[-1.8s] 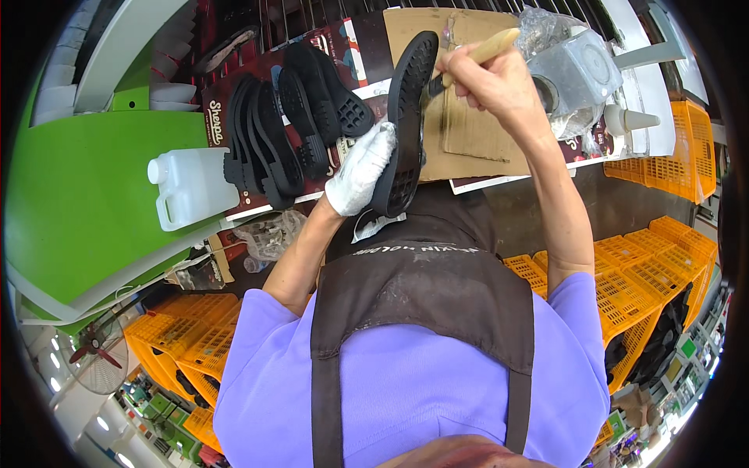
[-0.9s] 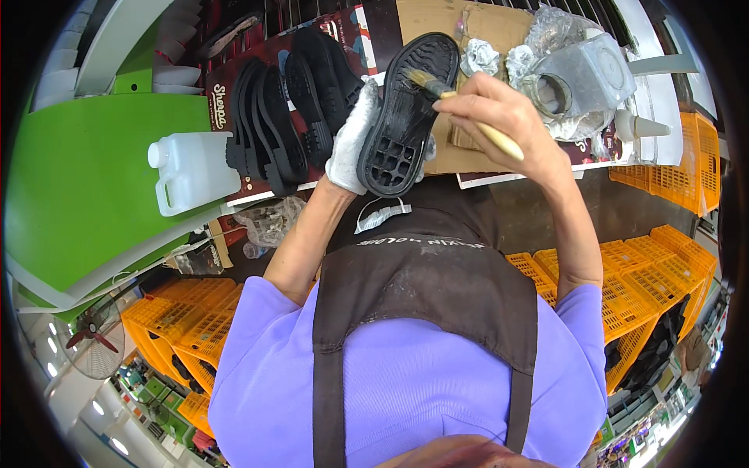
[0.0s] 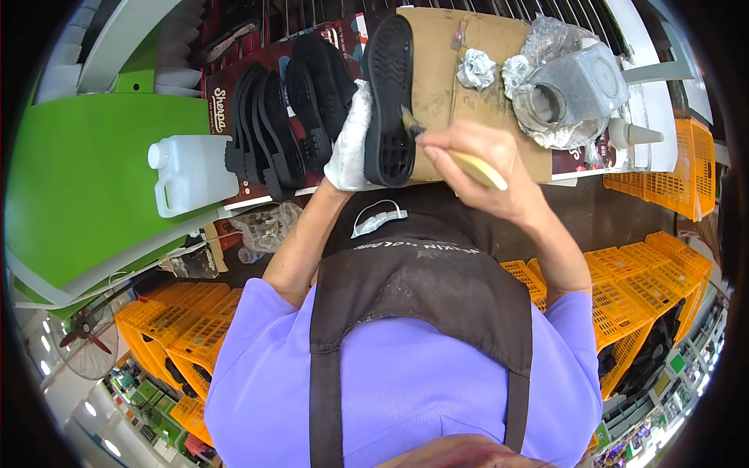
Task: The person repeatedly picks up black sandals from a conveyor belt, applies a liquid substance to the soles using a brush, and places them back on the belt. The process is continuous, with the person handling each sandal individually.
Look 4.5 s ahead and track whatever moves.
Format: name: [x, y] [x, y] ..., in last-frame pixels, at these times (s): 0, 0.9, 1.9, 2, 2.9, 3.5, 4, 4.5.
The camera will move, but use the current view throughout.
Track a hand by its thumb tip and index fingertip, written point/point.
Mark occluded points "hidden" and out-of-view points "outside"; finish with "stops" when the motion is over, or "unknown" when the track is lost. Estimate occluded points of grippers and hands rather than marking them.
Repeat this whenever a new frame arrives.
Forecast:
wooden-handled glue brush: [454, 152] [453, 123] [523, 128] [519, 130] [490, 144] [496, 152] [542, 152] [571, 171]
black sandal sole: [390, 102] [377, 86] [393, 69] [391, 73] [384, 66] [405, 62] [412, 69] hidden
left hand: [354, 89]/[402, 93] [333, 89]/[384, 87] [343, 60]/[408, 48] [340, 64]/[405, 53] [340, 82]/[391, 69] [369, 77]/[411, 71] [370, 112]/[424, 102] unknown
right hand: [435, 152]/[429, 143] [467, 105]/[448, 114] [545, 120]/[530, 115] [543, 122]/[529, 120] [452, 152]/[457, 137] [466, 157]/[468, 144] [517, 147]/[516, 137] [544, 162]/[549, 152]

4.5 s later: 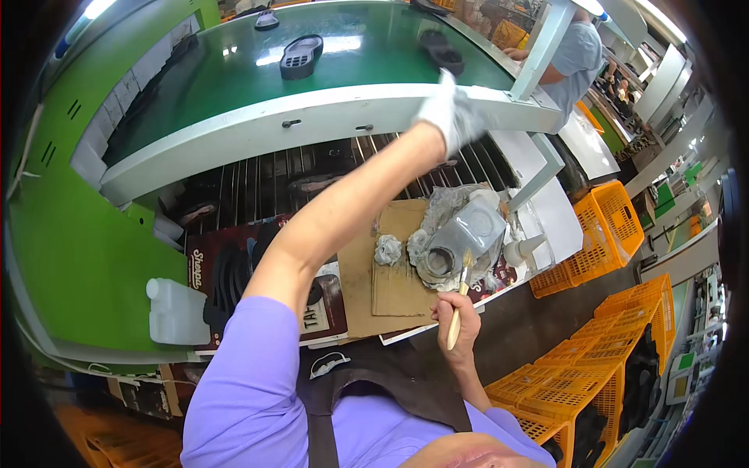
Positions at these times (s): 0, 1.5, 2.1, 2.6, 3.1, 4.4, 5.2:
wooden-handled glue brush: [460, 302] [440, 408] [451, 392] [461, 392] [471, 393] [461, 380] [462, 382]
left hand: [448, 71]/[482, 95] [428, 107]/[402, 76] [422, 100]/[390, 72] unknown
right hand: [439, 302]/[442, 295] [416, 403]/[423, 401] [432, 390]/[436, 387] unknown

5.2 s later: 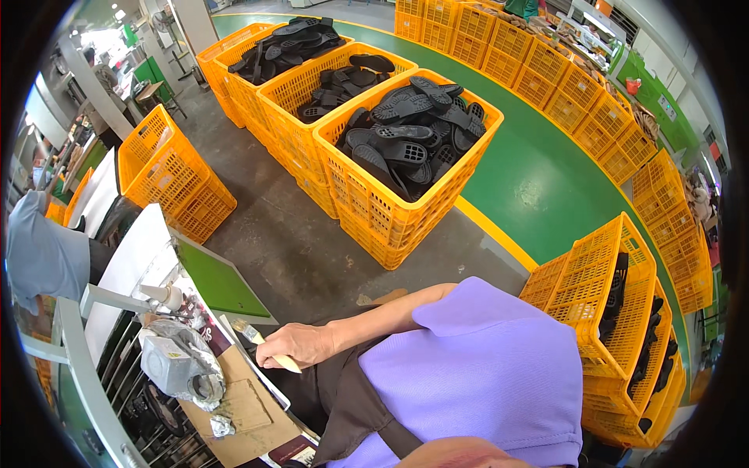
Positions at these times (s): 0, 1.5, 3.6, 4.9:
wooden-handled glue brush: [267, 346] [262, 324] hidden [251, 351]
left hand: [126, 450]/[118, 464] [129, 449]/outside [122, 451]/outside [125, 460]/outside
right hand: [270, 367]/[269, 364] [264, 338]/[261, 336] unknown

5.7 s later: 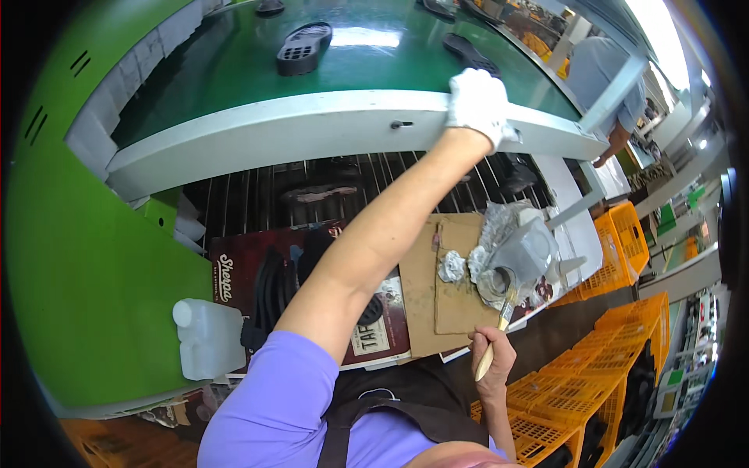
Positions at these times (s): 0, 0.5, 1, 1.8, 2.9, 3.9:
wooden-handled glue brush: [496, 333] [491, 314] [493, 335] [487, 329] [472, 336] [466, 340]
left hand: [516, 133]/[488, 99] [521, 130]/[484, 96] [513, 88]/[478, 85] [397, 36]/[385, 30] [322, 54]/[259, 31] [334, 39]/[294, 37]
right hand: [477, 335]/[479, 330] [472, 315]/[473, 311] [478, 335]/[479, 331] [470, 332]/[471, 326] [458, 335]/[457, 330] [448, 341]/[451, 334]

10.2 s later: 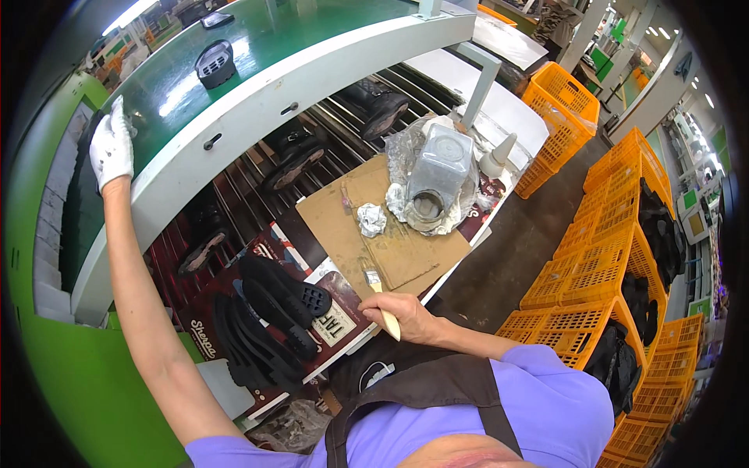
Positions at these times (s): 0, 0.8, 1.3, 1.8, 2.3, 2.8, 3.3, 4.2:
wooden-handled glue brush: [382, 302] [411, 283] [419, 256] [461, 202] [453, 192] [463, 195] [452, 220] [445, 222]
black sandal sole: [279, 321] [279, 321] [277, 316] [226, 335] [350, 269] [338, 268] [329, 265] [337, 251]
left hand: [122, 103]/[126, 118] [257, 251]/[234, 245] [326, 346]/[287, 329] [262, 356]/[238, 322] [322, 278]/[358, 259] [373, 284]/[346, 246] [373, 274]/[337, 239] [388, 237]/[377, 222]
right hand: [369, 315]/[365, 307] [393, 294]/[391, 287] [401, 269]/[397, 261] [451, 198]/[451, 200] [436, 191]/[439, 197] [449, 191]/[450, 199] [451, 227]/[442, 222] [444, 236]/[441, 214]

